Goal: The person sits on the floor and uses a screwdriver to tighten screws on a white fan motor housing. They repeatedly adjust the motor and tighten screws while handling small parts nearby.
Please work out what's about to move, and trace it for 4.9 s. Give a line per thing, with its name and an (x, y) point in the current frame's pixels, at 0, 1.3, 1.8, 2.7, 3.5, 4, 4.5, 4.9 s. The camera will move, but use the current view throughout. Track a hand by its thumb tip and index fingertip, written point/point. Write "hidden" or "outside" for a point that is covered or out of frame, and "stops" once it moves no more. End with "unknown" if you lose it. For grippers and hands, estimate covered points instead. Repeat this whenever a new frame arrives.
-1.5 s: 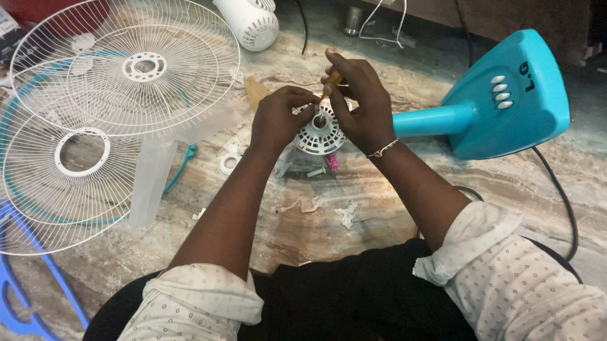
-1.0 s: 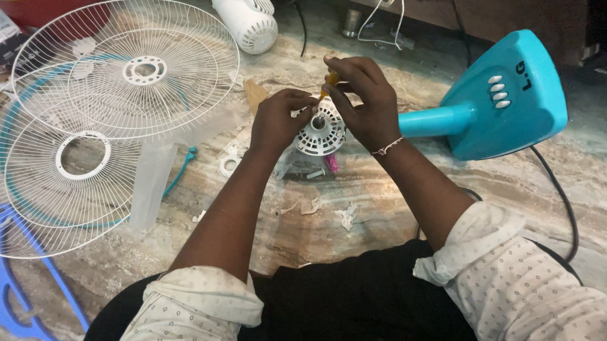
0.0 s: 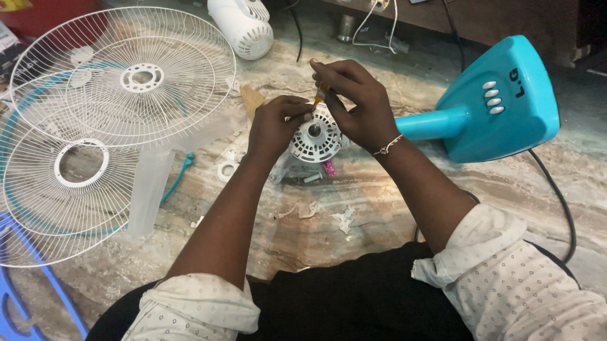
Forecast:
yellow-handled screwdriver: (320, 95) (319, 99) (318, 102) (338, 87) (341, 99) (343, 105) hidden hidden
right hand: (324, 94)/(310, 64) (318, 102)/(304, 74) (317, 101)/(303, 77) (336, 93)/(323, 83) (318, 122)/(318, 115) (320, 116)/(323, 115) (316, 119)/(324, 116) (318, 121)/(327, 117)

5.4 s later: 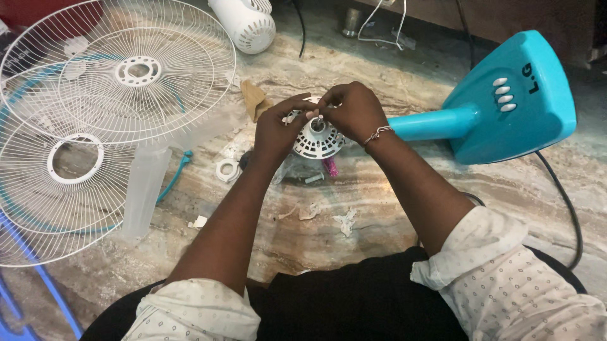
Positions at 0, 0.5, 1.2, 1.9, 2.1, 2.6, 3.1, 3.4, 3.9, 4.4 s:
yellow-handled screwdriver: hidden hidden (339, 77) (329, 80) (330, 81) (326, 90) (324, 90) (324, 90) (322, 86) (325, 84)
right hand: (319, 113)/(323, 108) (318, 116)/(324, 110) (333, 76)/(335, 43) (323, 81)/(328, 61) (325, 82)/(329, 64) (319, 98)/(317, 63) (317, 99)/(314, 64) (312, 98)/(312, 69) (314, 94)/(310, 62) (318, 91)/(314, 52)

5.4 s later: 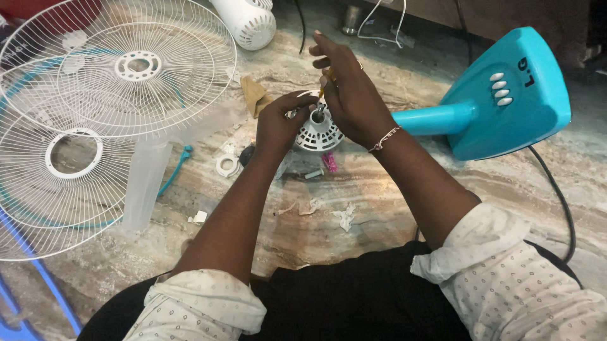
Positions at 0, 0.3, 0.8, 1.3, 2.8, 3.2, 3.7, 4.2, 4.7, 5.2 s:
yellow-handled screwdriver: (326, 81) (324, 92) (320, 92) (325, 90) (318, 83) (314, 79) (308, 81) (310, 83) (323, 81) (315, 84)
right hand: (320, 83)/(315, 39) (316, 86)/(308, 50) (322, 85)/(310, 44) (326, 82)/(321, 38) (312, 92)/(307, 58) (311, 90)/(303, 57) (307, 90)/(303, 61) (311, 93)/(305, 71) (319, 89)/(309, 60) (313, 89)/(306, 68)

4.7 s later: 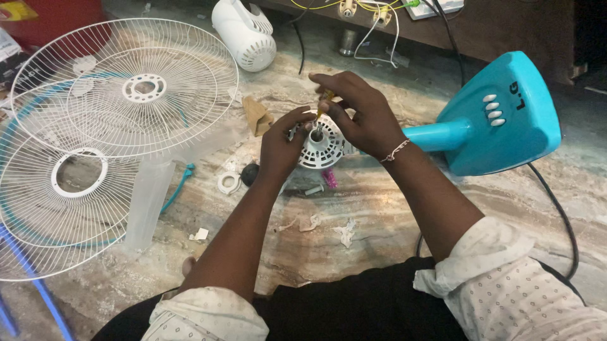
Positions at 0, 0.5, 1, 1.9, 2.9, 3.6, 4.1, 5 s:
teal table fan with white motor housing: (443, 136) (443, 138) (442, 136) (468, 130) (463, 131) stops
yellow-handled screwdriver: (325, 99) (318, 102) (345, 101) hidden hidden hidden hidden hidden
black round cap: (250, 174) (250, 174) (250, 174) (250, 174) (250, 174) (267, 161) (242, 142) (240, 168)
small white plastic tube: (314, 189) (314, 189) (314, 189) (314, 189) (259, 162) (300, 141) stops
left hand: (309, 126)/(313, 116) (304, 125)/(311, 115) (303, 125)/(310, 115) (303, 166)/(298, 154) (249, 172)/(251, 158) (275, 161)/(264, 148) (242, 123)/(239, 151) (283, 166)/(280, 162)
right hand: (322, 107)/(312, 80) (315, 107)/(309, 88) (356, 80)/(355, 60) (363, 81)/(364, 79) (343, 109)/(345, 106) stops

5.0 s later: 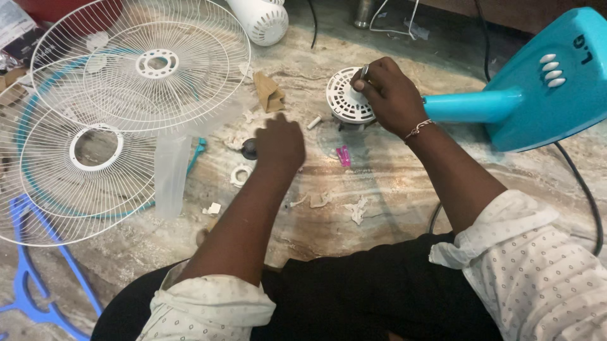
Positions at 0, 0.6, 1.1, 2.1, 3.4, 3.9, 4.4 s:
teal table fan with white motor housing: (485, 106) (483, 101) (485, 101) (434, 107) (355, 39) (340, 35) (343, 41)
left hand: (294, 146)/(290, 142) (406, 243)/(418, 243) (362, 167)/(364, 158) (326, 135)/(305, 103) (303, 124)/(266, 118) (304, 119)/(263, 116) (315, 123)/(277, 126)
right hand: (357, 85)/(357, 83) (353, 87)/(358, 82) (353, 87)/(360, 84) (323, 130)/(325, 110) (335, 117)/(346, 81) (326, 148)/(322, 141) (343, 148)/(345, 144)

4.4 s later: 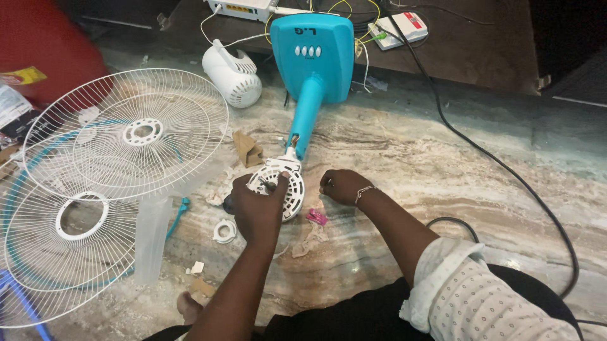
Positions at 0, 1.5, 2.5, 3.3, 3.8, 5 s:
teal table fan with white motor housing: (308, 102) (315, 137) (329, 145) (318, 144) stops
yellow-handled screwdriver: hidden (476, 178) (369, 218) hidden hidden hidden
left hand: (288, 176)/(254, 179) (356, 212)/(314, 199) (364, 232)/(328, 187) (370, 307)/(363, 303) (276, 295)/(260, 310) (282, 238)/(273, 251)
right hand: (323, 191)/(325, 186) (465, 197)/(456, 178) (340, 236)/(333, 205) (337, 212)/(336, 207) (339, 215)/(338, 211) (346, 214)/(342, 210)

